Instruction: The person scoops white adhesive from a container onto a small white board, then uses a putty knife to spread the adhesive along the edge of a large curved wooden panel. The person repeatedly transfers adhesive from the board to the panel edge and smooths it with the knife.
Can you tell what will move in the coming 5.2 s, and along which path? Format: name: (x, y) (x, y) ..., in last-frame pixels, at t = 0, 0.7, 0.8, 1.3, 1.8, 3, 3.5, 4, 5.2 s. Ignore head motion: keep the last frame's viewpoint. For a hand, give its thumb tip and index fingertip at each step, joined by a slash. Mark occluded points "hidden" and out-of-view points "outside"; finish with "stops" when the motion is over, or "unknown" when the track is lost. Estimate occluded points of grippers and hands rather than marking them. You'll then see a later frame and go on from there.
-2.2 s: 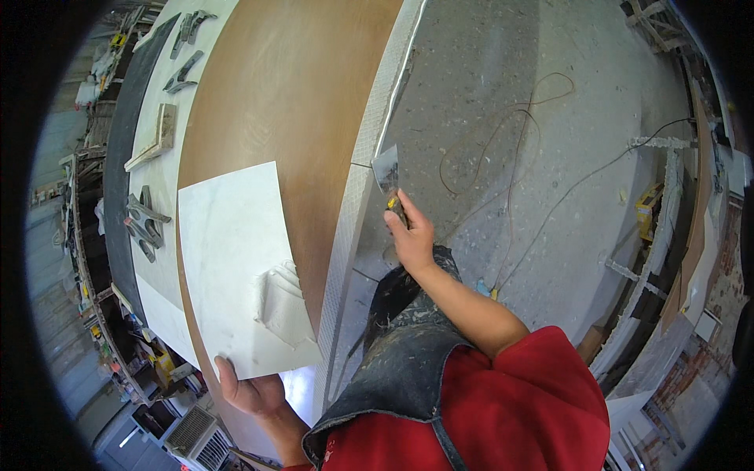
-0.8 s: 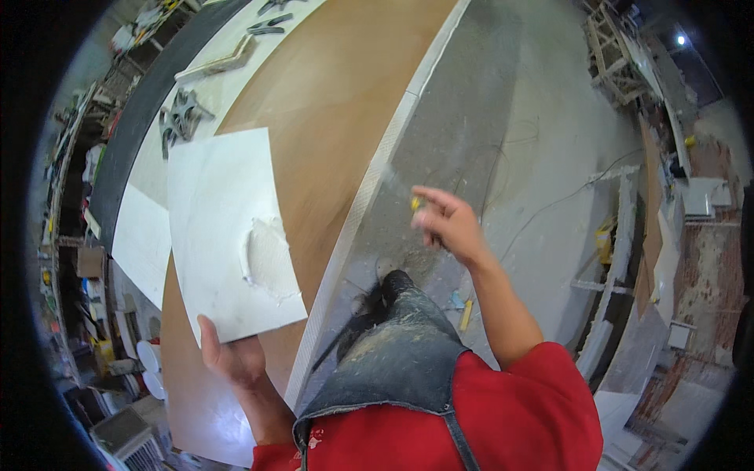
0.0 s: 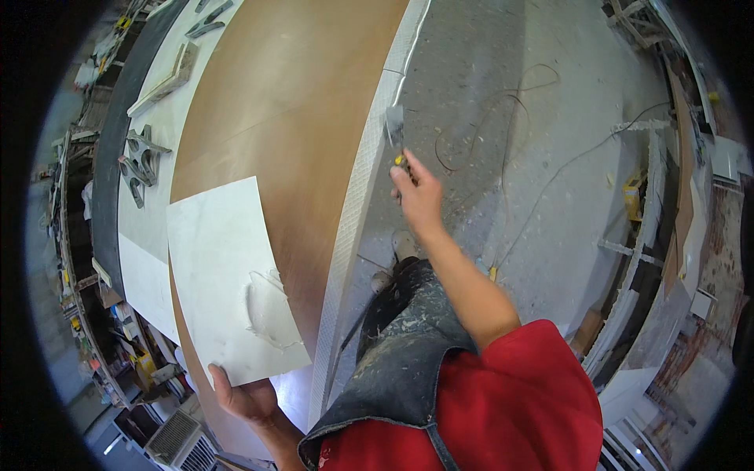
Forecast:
white mixing board: (231, 283) (225, 294) (225, 300) (232, 352) (231, 387) (236, 374) (237, 378) (243, 407) (246, 423)
putty knife with black and yellow handle: (398, 147) (376, 194) (373, 210) (331, 372) (341, 412) (387, 255) (365, 289) (304, 431) (361, 282)
left hand: (210, 369)/(211, 332) (206, 384)/(209, 347) (208, 391)/(211, 357) (232, 417)/(228, 385) (241, 436)/(235, 408) (232, 437)/(228, 413) (236, 444)/(232, 417) (256, 455)/(249, 429) (252, 470)/(248, 447)
right hand: (394, 170)/(402, 153) (371, 215)/(379, 193) (368, 235)/(376, 212) (359, 386)/(337, 362) (367, 420)/(348, 403) (386, 280)/(392, 255) (360, 309)/(368, 286) (326, 436)/(303, 424) (358, 298)/(361, 276)

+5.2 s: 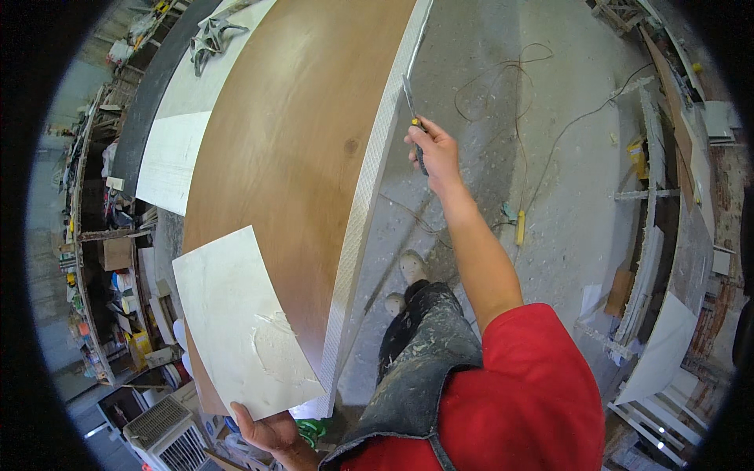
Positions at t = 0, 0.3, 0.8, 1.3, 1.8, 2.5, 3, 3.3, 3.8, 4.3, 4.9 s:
white mixing board: (240, 324) (240, 321) (237, 318) (239, 332) (240, 391) (229, 418) (246, 406) (246, 408) (240, 409) (245, 386) (238, 382)
putty knife with black and yellow handle: (415, 118) (405, 164) (399, 180) (402, 248) (311, 413) (291, 425) (314, 431) (331, 435) (336, 442) (396, 256) (379, 297)
left hand: (230, 404)/(233, 371) (228, 404)/(227, 370) (224, 404)/(225, 369) (223, 410)/(227, 379) (236, 435)/(236, 411) (270, 464)/(251, 433) (250, 446)/(247, 422) (254, 446)/(250, 423) (254, 452)/(253, 426) (243, 449)/(240, 421) (233, 441)/(232, 415)
right hand: (413, 129)/(412, 119) (405, 188)/(412, 172) (397, 202)/(399, 182) (397, 269)/(403, 249) (326, 416)/(307, 415) (305, 436)/(292, 416) (341, 440)/(321, 433) (358, 446)/(340, 436) (364, 454)/(347, 444) (399, 270)/(393, 259) (379, 317)/(387, 295)

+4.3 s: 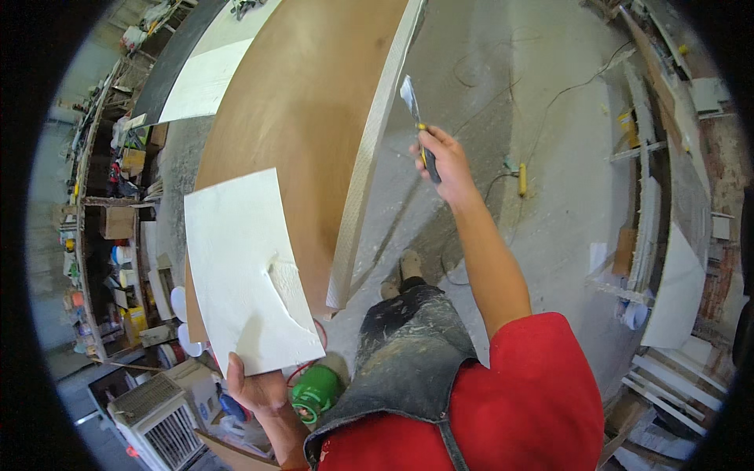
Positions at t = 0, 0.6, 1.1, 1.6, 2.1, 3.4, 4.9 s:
white mixing board: (247, 271) (240, 272) (233, 276) (239, 277) (233, 280) (221, 288) (275, 242)
putty knife with black and yellow handle: (419, 125) (401, 184) (389, 169) (399, 250) (302, 347) (383, 290) (356, 312)
left hand: (228, 359)/(232, 325) (218, 349)/(223, 318) (203, 350)/(213, 322) (205, 345)/(217, 316) (216, 349)/(225, 318) (189, 353)/(200, 326) (228, 316)/(242, 283)
right hand: (423, 134)/(416, 132) (402, 202)/(408, 186) (388, 190)/(390, 175) (397, 272)/(407, 253) (329, 369)/(313, 348) (381, 313)/(387, 295) (377, 335)/(367, 308)

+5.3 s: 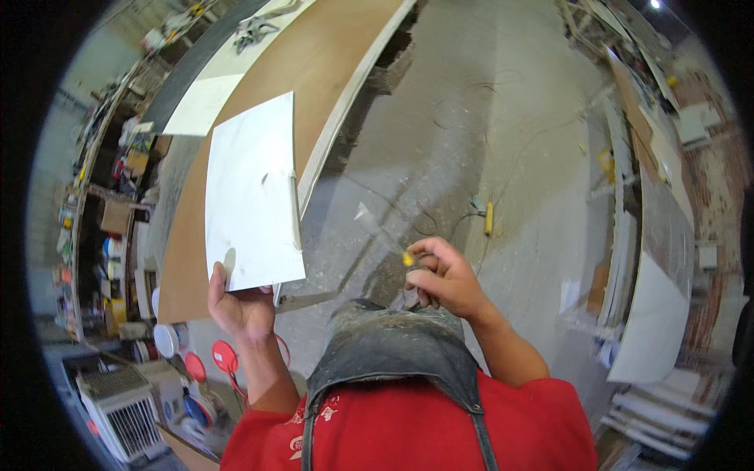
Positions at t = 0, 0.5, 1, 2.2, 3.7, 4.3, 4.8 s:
white mixing board: (253, 194) (312, 130) (287, 76) (305, 313) (349, 346) (373, 303) (404, 270)
putty knife with black and yellow handle: (398, 250) (402, 101) (355, 69) (310, 183) (292, 208) (318, 114) (347, 114)
left hand: (215, 265)/(226, 243) (267, 186)/(277, 167) (296, 123)/(280, 116) (381, 312)/(357, 326) (421, 357)/(401, 361) (452, 306)/(431, 319) (487, 267)/(461, 282)
right hand: (413, 276)/(406, 256) (421, 95)/(400, 97) (372, 61)/(359, 67) (313, 158)/(301, 176) (302, 183)/(290, 199) (335, 100)/(321, 107) (360, 95)/(348, 105)

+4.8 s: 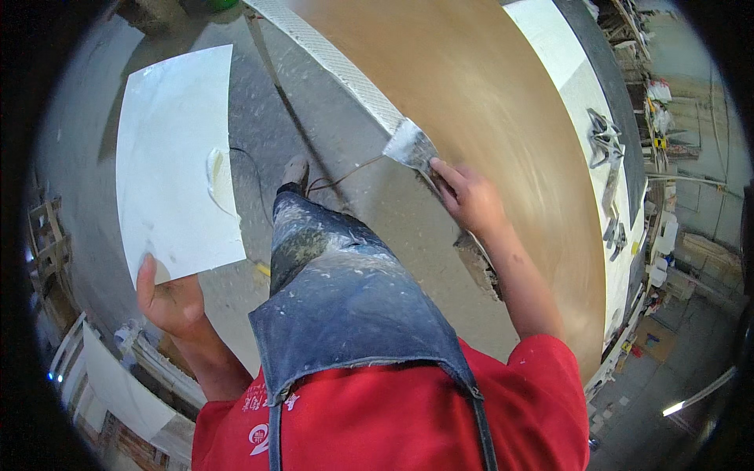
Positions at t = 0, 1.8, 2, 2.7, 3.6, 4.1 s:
white mixing board: (177, 165) (276, 341) (294, 348) (385, 385) (408, 384) (423, 383)
putty knife with black and yellow handle: (422, 158) (512, 262) (536, 275) (537, 296) (547, 324) (540, 323)
left hand: (144, 262)/(147, 227) (272, 407)/(265, 382) (291, 410)/(279, 386) (385, 439)/(369, 417) (401, 433)/(389, 413) (414, 433)/(402, 413)
right hand: (445, 186)/(434, 164) (519, 274)/(517, 261) (538, 292)/(540, 279) (542, 306)/(541, 296) (552, 333)/(552, 325) (544, 331)/(544, 324)

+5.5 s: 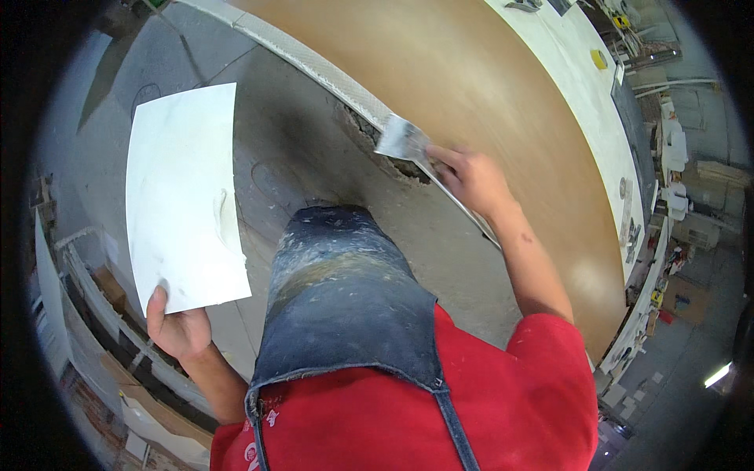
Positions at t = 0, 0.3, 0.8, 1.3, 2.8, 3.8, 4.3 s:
white mixing board: (185, 198) (201, 239) (239, 293) (302, 323) (435, 395) (471, 403) (492, 403)
putty knife with black and yellow handle: (418, 148) (496, 186) (491, 218) (502, 243) (549, 306) (562, 327) (579, 330)
left hand: (157, 293)/(156, 255) (186, 332)/(179, 293) (236, 377)/(224, 341) (308, 403)/(286, 370) (436, 443)/(417, 426) (471, 441)/(454, 429) (491, 438)/(478, 427)
right hand: (441, 170)/(430, 152) (506, 210)/(501, 191) (509, 238)/(503, 223) (520, 259)/(514, 246) (558, 315)/(556, 307) (567, 333)/(566, 327) (581, 336)/(581, 331)

